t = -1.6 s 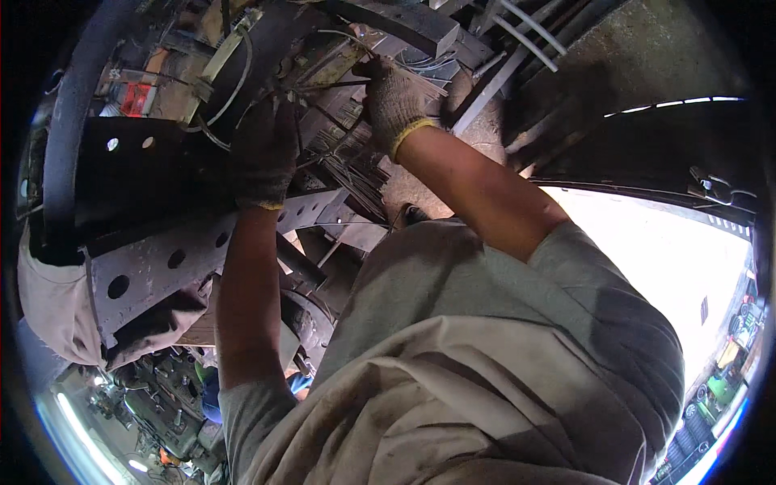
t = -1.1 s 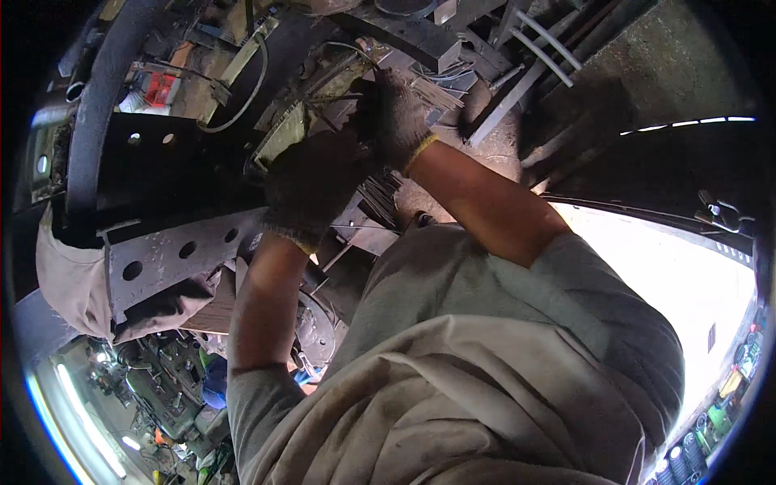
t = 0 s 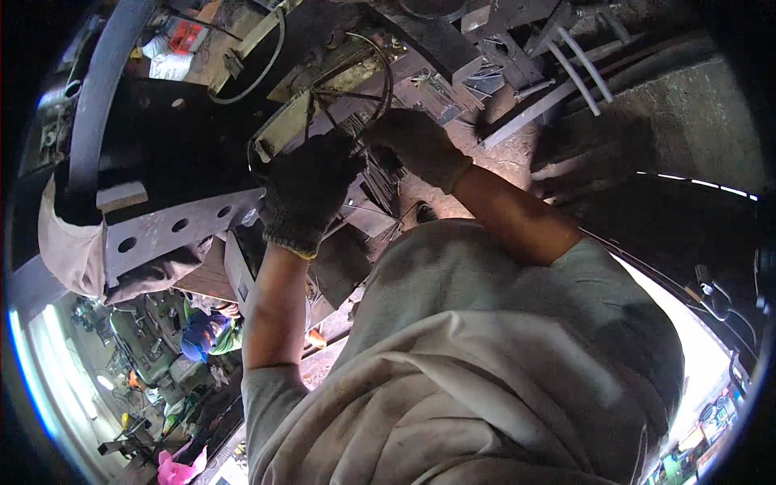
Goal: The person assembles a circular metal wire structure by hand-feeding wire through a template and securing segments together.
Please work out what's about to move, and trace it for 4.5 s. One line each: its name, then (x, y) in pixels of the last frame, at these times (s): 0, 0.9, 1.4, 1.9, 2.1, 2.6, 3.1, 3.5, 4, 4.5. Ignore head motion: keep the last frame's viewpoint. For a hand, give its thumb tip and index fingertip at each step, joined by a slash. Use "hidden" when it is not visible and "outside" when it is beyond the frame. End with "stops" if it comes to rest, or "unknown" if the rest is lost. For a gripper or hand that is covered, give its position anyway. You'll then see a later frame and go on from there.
bunch of curved metal wires: (339, 152) (352, 149) (342, 224) (393, 266) (402, 275) (402, 249) (421, 266) (403, 281) (417, 279) (414, 280)
left hand: (359, 162)/(351, 142) (364, 151)/(350, 127) (304, 152)/(300, 132) (365, 248)/(359, 232) (372, 264)/(369, 260) (375, 238)/(375, 223) (377, 253)/(373, 236) (365, 269)/(371, 262) (373, 258)/(377, 249) (378, 258)/(381, 248)
right hand: (371, 139)/(370, 142) (370, 142)/(368, 129) (392, 208)/(393, 193) (418, 278)/(387, 248) (419, 286)/(391, 267) (430, 254)/(404, 241) (443, 247)/(426, 220) (501, 211)/(494, 202) (498, 202)/(497, 195) (495, 204)/(489, 202)

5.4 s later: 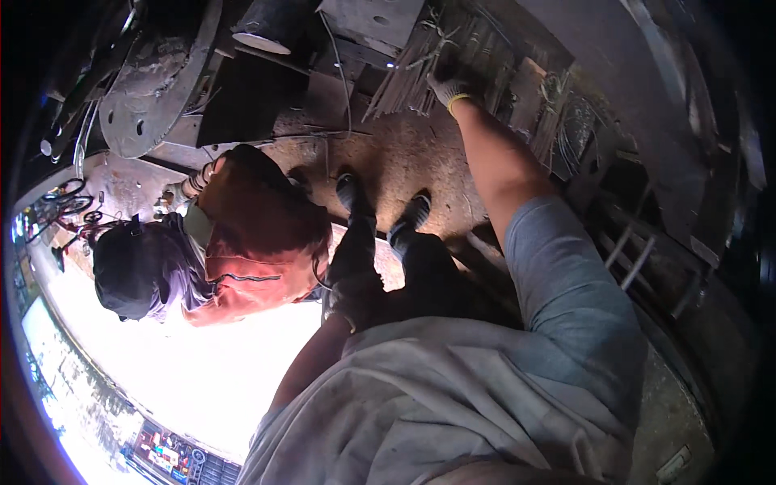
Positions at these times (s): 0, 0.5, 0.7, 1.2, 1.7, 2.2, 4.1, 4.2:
right hand: (426, 73)/(453, 67) (462, 79)/(459, 81) (462, 79)/(459, 81) (452, 69)/(460, 81) (440, 81)/(446, 84) (451, 142)/(447, 148) (517, 128)/(516, 129) (523, 131)/(521, 131)

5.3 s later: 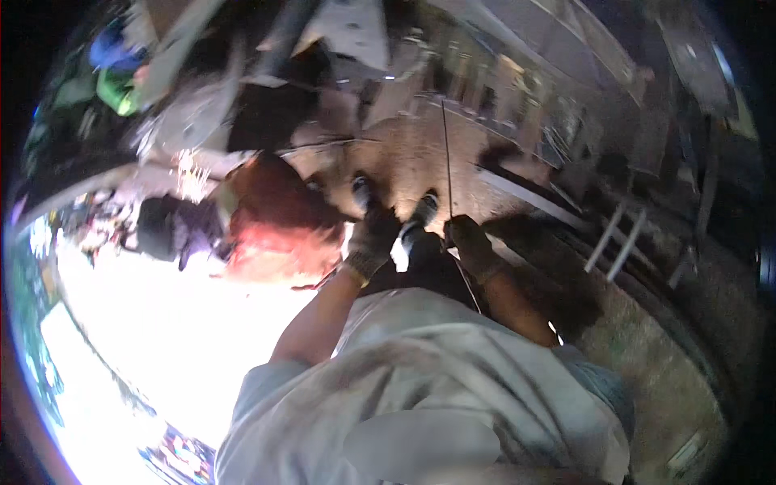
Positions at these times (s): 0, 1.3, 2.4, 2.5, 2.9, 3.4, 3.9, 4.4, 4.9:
bunch of curved metal wires: hidden (481, 72) (435, 6) (438, 0) outside stops
thin metal rod: (447, 170) (609, 134) (598, 120) (598, 124) (597, 133) (581, 121) (579, 95) (582, 90) (580, 87)
left hand: (391, 224)/(392, 214) (486, 125)/(502, 101) outside outside outside outside outside outside outside
right hand: (447, 227)/(448, 230) (576, 202)/(585, 163) (569, 167)/(564, 144) (572, 167)/(563, 141) (571, 170)/(562, 143) (564, 145)/(548, 127) (515, 77)/(540, 67) (538, 61)/(528, 65) (534, 77)/(559, 71)

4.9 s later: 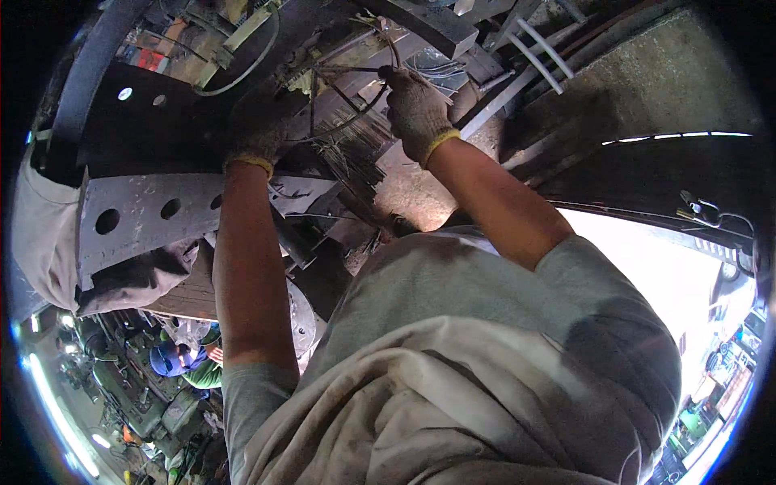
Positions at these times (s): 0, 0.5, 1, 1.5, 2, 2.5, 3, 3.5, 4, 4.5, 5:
bunch of curved metal wires: (291, 142) (293, 142) (356, 104) (373, 104) (320, 174) (284, 189) (286, 199) stops
thin metal rod: (396, 63) (396, 61) (422, 67) hidden hidden hidden hidden hidden hidden hidden hidden
thin metal rod: hidden hidden hidden hidden (480, 87) (438, 73) (429, 77) stops
left hand: (302, 94)/(291, 78) (307, 97)/(293, 85) (384, 106)/(366, 72) (378, 129)/(388, 102) (303, 106)/(312, 81) (279, 105)/(267, 98) (285, 104)/(267, 99) (287, 103)/(270, 103) (289, 103)/(273, 98) (289, 104)/(272, 97) (289, 116)/(279, 106)
right hand: (382, 96)/(381, 74) (385, 75)/(386, 86) (409, 82)/(388, 71) (488, 87)/(484, 71) (475, 98)/(457, 80) (440, 95)/(423, 80) (425, 99)/(411, 85) (414, 92)/(400, 82) (422, 88)/(401, 84) (407, 83)/(397, 77) (429, 87)/(407, 83)

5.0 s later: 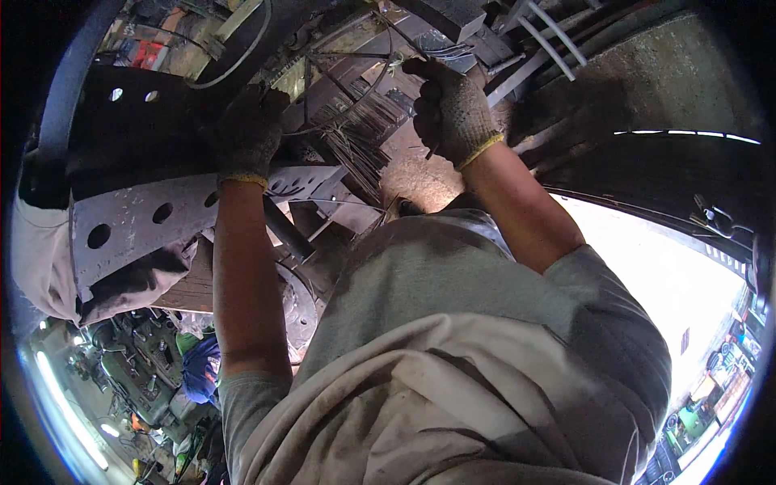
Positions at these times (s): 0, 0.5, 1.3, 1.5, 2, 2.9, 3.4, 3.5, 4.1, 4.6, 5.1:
bunch of curved metal wires: (279, 194) (277, 193) hidden hidden hidden (275, 188) (281, 193) (281, 192) (318, 129) (350, 105) (345, 116)
thin metal rod: (426, 58) (426, 57) (394, 54) (387, 50) (418, 65) (397, 49) (392, 41) (396, 45) (392, 35) (386, 34) (381, 50)
left hand: (283, 105)/(273, 95) (287, 102)/(271, 90) (261, 103)/(257, 92) (262, 106)/(256, 96) (274, 115)/(275, 105) (275, 110)/(273, 102) (273, 116)/(277, 100) (271, 113)/(275, 99) (322, 95)/(302, 79) (380, 126)/(370, 97) (355, 124)/(349, 104)
right hand: (431, 71)/(407, 66) (416, 73)/(400, 64) (378, 77)/(377, 66) (381, 86)/(384, 78) (378, 99)/(387, 91) (376, 70)/(371, 64) (398, 46)/(365, 55) (396, 46)/(366, 56) (395, 29)/(368, 41) (377, 48)/(356, 59) (353, 108)/(339, 104)

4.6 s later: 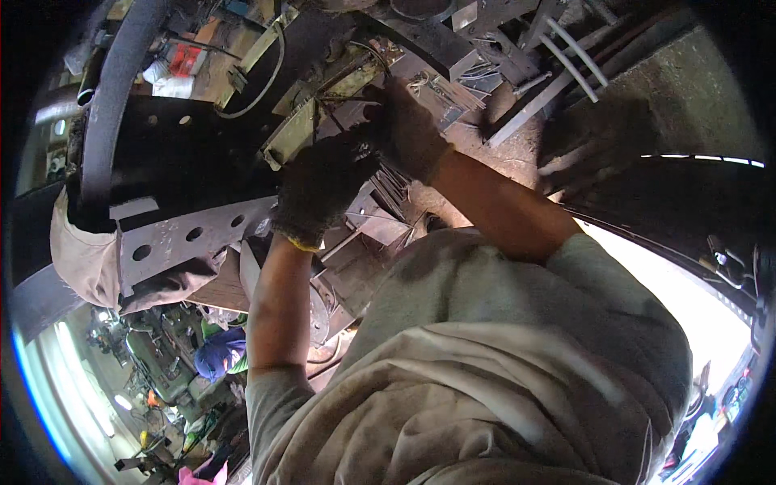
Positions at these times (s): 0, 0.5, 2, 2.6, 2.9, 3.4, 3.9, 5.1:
bunch of curved metal wires: (352, 145) (349, 154) (357, 151) (331, 236) (360, 261) (367, 285) (377, 319) (344, 342)
thin metal rod: (387, 73) (388, 85) (385, 77) (365, 82) (382, 143) (315, 159) (279, 252) (314, 336)
left hand: (378, 166)/(372, 137) (358, 162)/(353, 143) (378, 156)/(356, 134) (242, 188)/(241, 163) (276, 211)/(287, 193) (280, 272)/(277, 254) (255, 340)/(265, 312) (272, 356)/(268, 340)
right hand: (377, 89)/(363, 97) (360, 143)/(350, 138) (371, 137)/(371, 137) (464, 144)/(448, 144) (450, 152)/(446, 153) (398, 103)/(374, 108) (367, 182)/(348, 179) (363, 287)/(340, 291)

